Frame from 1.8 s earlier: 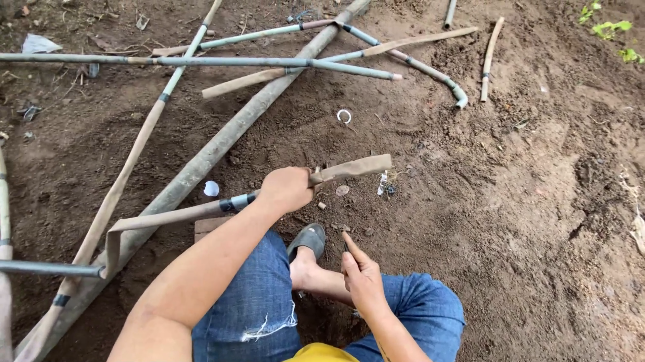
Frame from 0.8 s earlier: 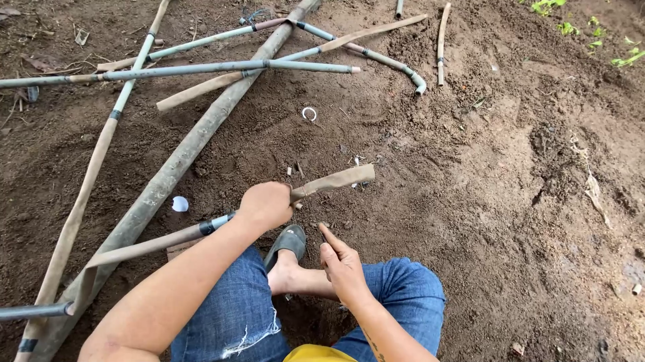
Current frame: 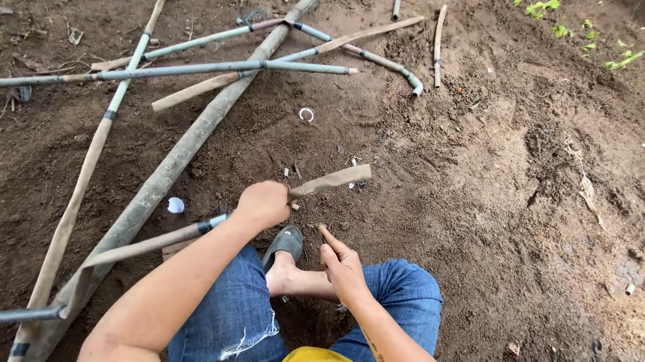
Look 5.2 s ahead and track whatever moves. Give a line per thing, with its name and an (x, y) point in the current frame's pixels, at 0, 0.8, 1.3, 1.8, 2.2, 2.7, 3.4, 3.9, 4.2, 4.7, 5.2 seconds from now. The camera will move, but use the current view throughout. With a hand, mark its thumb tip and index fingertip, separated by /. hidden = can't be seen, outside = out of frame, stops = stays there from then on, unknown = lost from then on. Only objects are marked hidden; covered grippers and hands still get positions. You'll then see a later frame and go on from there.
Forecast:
thin dark saw blade: (322, 238) (322, 244) (317, 245) (303, 185) (306, 186) (321, 241) (305, 186) (306, 189) (320, 242) (321, 239) (307, 188)
left hand: (284, 205)/(275, 204) (275, 195)/(271, 197) (280, 199)/(262, 204) (281, 203)/(270, 204) (283, 203)/(272, 204) (273, 197)/(269, 196) (280, 195)/(273, 191) (281, 201)/(273, 200) (272, 196)/(267, 195) (284, 210)/(280, 208) (277, 204)/(272, 203)

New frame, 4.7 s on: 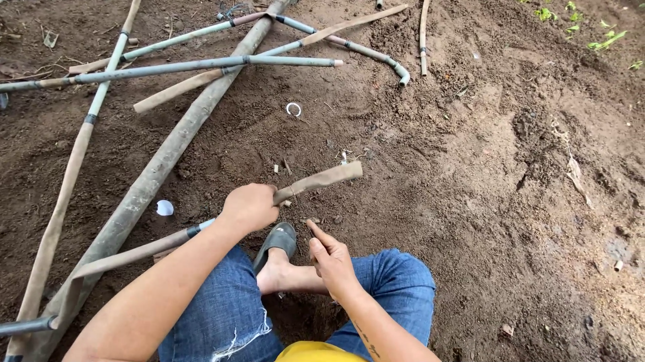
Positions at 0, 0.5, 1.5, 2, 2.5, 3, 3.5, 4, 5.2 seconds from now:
tan flat hose with taped blue pipe sections: (199, 229) (193, 225) (186, 226) (185, 221) (186, 221) (188, 221) (186, 221) (191, 223) (192, 231)
thin dark saw blade: (310, 234) (294, 184) (295, 190) (296, 185) (295, 190) (292, 193) (289, 192) (293, 199) (292, 189)
left hand: (272, 207)/(267, 205) (265, 202)/(260, 200) (269, 197)/(253, 202) (262, 191)/(250, 185) (263, 188)/(253, 180) (261, 189)/(253, 181) (262, 190)/(254, 182) (264, 194)/(261, 187) (271, 201)/(266, 194)

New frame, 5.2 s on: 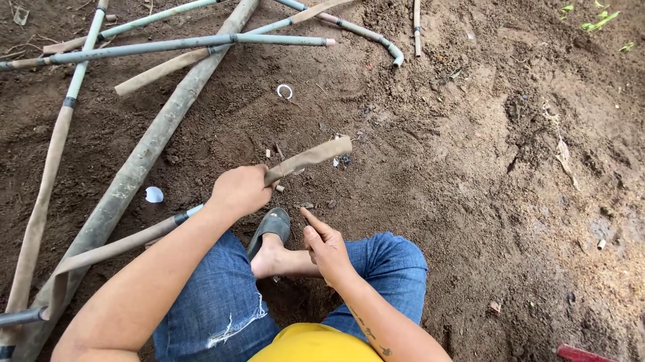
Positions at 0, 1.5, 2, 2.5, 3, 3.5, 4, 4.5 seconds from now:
tan flat hose with taped blue pipe sections: (185, 216) (188, 215) (182, 209) (177, 205) (189, 217) (178, 204) (182, 211) (186, 211)
left hand: (266, 185)/(261, 178) (267, 186)/(262, 179) (254, 177)/(252, 171) (253, 172)/(249, 164) (267, 189)/(264, 184) (253, 173)/(246, 170) (258, 187)/(256, 185) (256, 179)/(253, 181)

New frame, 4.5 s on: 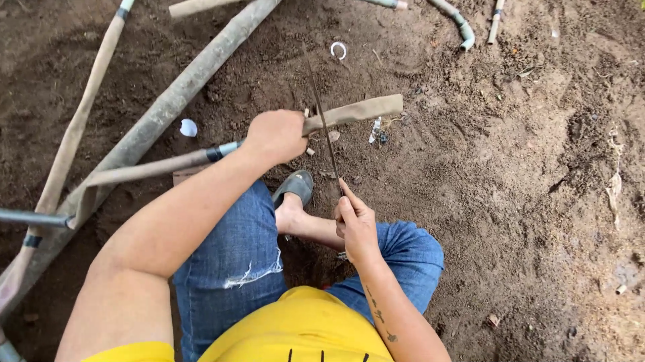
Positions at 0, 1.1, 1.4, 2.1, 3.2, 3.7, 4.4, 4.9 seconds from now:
tan flat hose with taped blue pipe sections: (220, 152) (215, 145) (217, 147) (220, 143) (198, 140) (199, 155) (187, 149) (203, 151)
thin dark saw blade: (324, 126) (327, 130) (328, 131) (330, 135) (317, 139) (310, 135) (303, 147) (323, 143)
left hand: (296, 135)/(292, 137) (293, 121)/(287, 115) (291, 122)/(289, 118) (297, 121)/(290, 115) (283, 117)/(277, 104) (276, 135)/(275, 131) (269, 127)/(264, 123) (281, 128)/(275, 126)
right hand: (345, 199)/(341, 179) (354, 208)/(350, 189) (354, 208)/(351, 189) (351, 203)/(348, 186) (346, 206)/(341, 189) (333, 190)/(327, 172) (322, 194)/(317, 177) (334, 205)/(328, 188)

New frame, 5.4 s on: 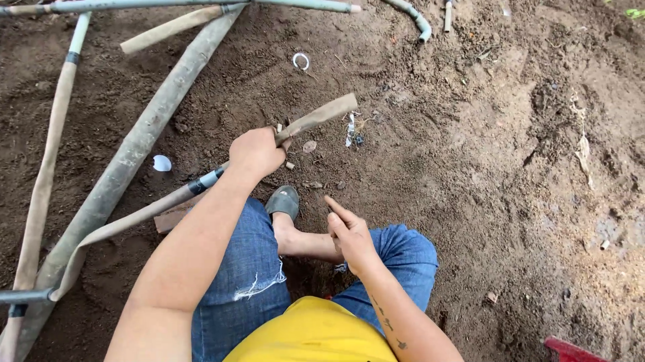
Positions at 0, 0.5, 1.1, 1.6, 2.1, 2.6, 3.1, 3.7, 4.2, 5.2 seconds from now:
tan flat hose with taped blue pipe sections: (203, 183) (195, 187) (181, 190) (186, 189) (183, 189) (180, 190) (185, 189) (187, 189) stops
thin dark saw blade: (328, 209) (317, 200) (295, 167) (300, 158) (309, 128) (312, 137) (302, 129) (294, 133) (293, 137) (296, 146)
left hand: (285, 145)/(271, 148) (287, 153)/(272, 153) (276, 154)/(260, 152) (281, 157)/(266, 154) (281, 158)/(265, 156) (290, 163)/(270, 154) (285, 157)/(277, 149) (283, 159)/(277, 151) stops
right hand: (335, 215)/(328, 198) (322, 205)/(316, 186) (314, 212)/(305, 192) (322, 213)/(314, 192) (336, 209)/(331, 188) (333, 211)/(332, 187) (333, 212)/(328, 191) (330, 213)/(322, 193) stops

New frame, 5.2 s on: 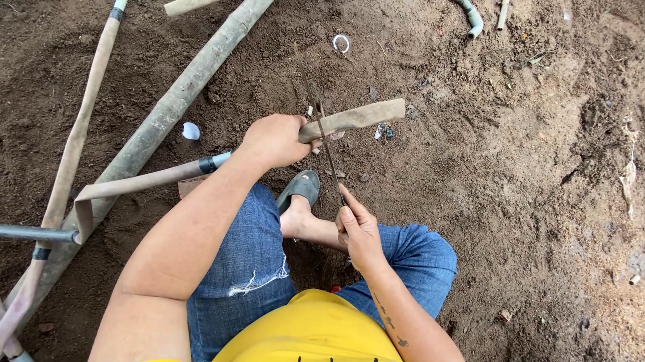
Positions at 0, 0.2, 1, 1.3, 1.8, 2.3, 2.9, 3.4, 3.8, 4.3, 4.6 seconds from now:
tan flat hose with taped blue pipe sections: (213, 163) (207, 161) (204, 154) (205, 154) (209, 158) (213, 152) (285, 116) (258, 86) (181, 149) (208, 163) (201, 159)
thin dark saw blade: (322, 131) (322, 143) (330, 139) (336, 193) (324, 135) (327, 144) (307, 144) (301, 124) (296, 163) (319, 132) (317, 140)
left hand: (311, 148)/(300, 140) (303, 138)/(294, 130) (288, 129)/(285, 120) (286, 131)/(285, 126) (288, 136)/(293, 130) (293, 133)/(292, 131) (279, 130)/(265, 125) (251, 100)/(247, 96) (258, 133)/(248, 128) (289, 144)/(285, 145) (282, 139)/(280, 142)
right hand: (346, 208)/(341, 186) (346, 216)/(342, 195) (343, 209)/(339, 189) (341, 202)/(335, 182) (334, 199)/(330, 178) (337, 197)/(334, 177) (320, 179)/(316, 158) (309, 174)/(303, 151) (313, 192)/(310, 170) (339, 197)/(335, 176) (339, 203)/(334, 184)

